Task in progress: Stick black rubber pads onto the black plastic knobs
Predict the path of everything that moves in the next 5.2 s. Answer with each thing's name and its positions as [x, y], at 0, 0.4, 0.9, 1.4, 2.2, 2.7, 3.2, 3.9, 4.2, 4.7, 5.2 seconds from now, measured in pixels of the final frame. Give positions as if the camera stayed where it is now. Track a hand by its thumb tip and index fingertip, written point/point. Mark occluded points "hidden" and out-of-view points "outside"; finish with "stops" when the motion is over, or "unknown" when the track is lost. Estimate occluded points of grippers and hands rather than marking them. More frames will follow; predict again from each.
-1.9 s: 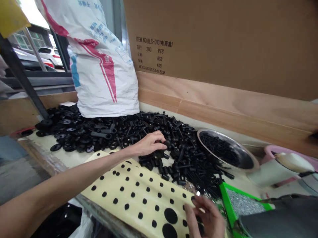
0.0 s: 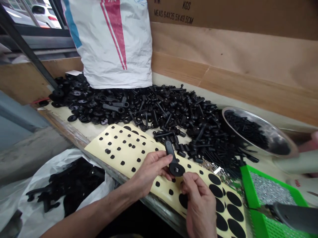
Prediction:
black plastic knob with lever: [172, 159] [171, 158] [172, 157] [171, 157] [169, 156] [164, 161] hidden hidden hidden hidden hidden
black rubber ring pad: [177, 170] [177, 169] [177, 169] [177, 168] [175, 168] [168, 175] hidden hidden hidden hidden hidden
black rubber ring pad: [185, 186] [185, 186] [185, 186] [185, 186] [185, 186] [185, 186] [185, 186] [185, 186] [186, 188] [186, 188] [191, 182]
left hand: [175, 155]/[179, 163] [174, 154]/[178, 162] [174, 154]/[175, 164] [174, 153]/[177, 162] [175, 166]/[175, 159] [169, 168]/[169, 156] unknown
right hand: [185, 173]/[184, 183] [185, 173]/[183, 183] [186, 173]/[185, 182] [185, 172]/[183, 180] [180, 170]/[180, 178] [174, 174]/[170, 175] [199, 194]/[198, 188] [196, 193]/[196, 191] [193, 194]/[191, 198] [194, 199]/[192, 200] [204, 192]/[197, 187]

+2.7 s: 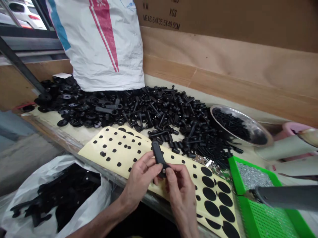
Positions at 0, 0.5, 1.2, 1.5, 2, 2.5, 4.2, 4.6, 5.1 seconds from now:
black plastic knob with lever: hidden hidden hidden hidden hidden hidden [174, 141] [170, 149] [166, 158]
black rubber ring pad: [181, 181] [181, 181] [181, 181] [181, 182] [181, 182] [185, 176] hidden [183, 147] [179, 156]
right hand: [170, 169]/[166, 171] [193, 186]/[192, 182] [191, 186]/[191, 184] [188, 187]/[187, 191] [189, 192]/[187, 193] [197, 183]/[191, 179] [174, 158]/[191, 145] [174, 161]/[188, 148] [179, 173]/[191, 159]

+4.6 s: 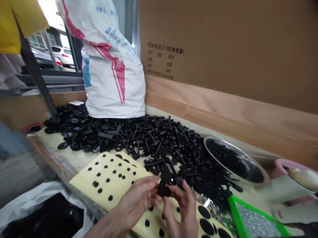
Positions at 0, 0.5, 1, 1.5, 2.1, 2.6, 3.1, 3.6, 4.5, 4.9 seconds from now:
black plastic knob with lever: [164, 183] [160, 194] [158, 187] [159, 188] [158, 187] [157, 188] [154, 190] hidden hidden hidden
black rubber ring pad: [179, 181] [174, 192] [169, 204] [164, 201] [163, 201] [162, 200] [155, 208] hidden hidden hidden
left hand: [160, 181]/[160, 179] [156, 195]/[157, 192] [158, 187]/[162, 186] [159, 187]/[163, 186] [159, 187]/[162, 186] [161, 197]/[161, 186] [155, 198]/[155, 184] unknown
right hand: [168, 198]/[182, 183] [173, 215]/[184, 197] [176, 208]/[175, 219] [171, 205]/[171, 216] [170, 203]/[170, 215] [166, 203]/[166, 216] [163, 207]/[160, 201] outside outside outside

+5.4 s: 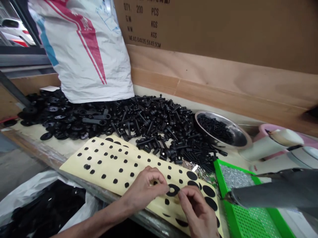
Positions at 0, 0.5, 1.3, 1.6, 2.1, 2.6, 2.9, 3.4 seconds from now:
black plastic knob with lever: hidden hidden [155, 166] [149, 168] [149, 165] stops
black rubber ring pad: [172, 190] [176, 179] [183, 160] [174, 166] [162, 176] [158, 176] stops
left hand: [169, 186]/[166, 192] [174, 147]/[170, 139] [155, 168]/[159, 168] [149, 163]/[157, 164] stops

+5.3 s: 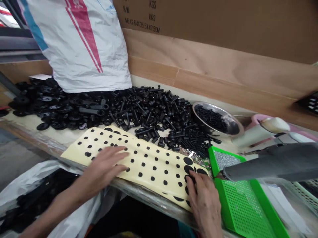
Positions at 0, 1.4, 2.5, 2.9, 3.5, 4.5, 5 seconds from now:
black rubber ring pad: hidden hidden hidden hidden [116, 187] [151, 164] [162, 161]
open white sack of black parts: [45, 197] [45, 197] [46, 218] [50, 206] [40, 196] stops

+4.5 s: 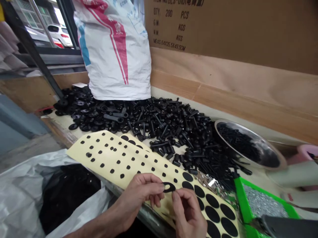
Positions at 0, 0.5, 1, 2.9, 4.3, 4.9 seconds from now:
black rubber ring pad: [168, 187] [180, 186] [191, 185] [192, 178] [201, 179] [177, 181]
left hand: [165, 186]/[163, 188] [175, 156]/[176, 166] [177, 133]/[177, 137] [152, 123]/[156, 126] [167, 165]/[170, 163] [172, 168]/[174, 167]

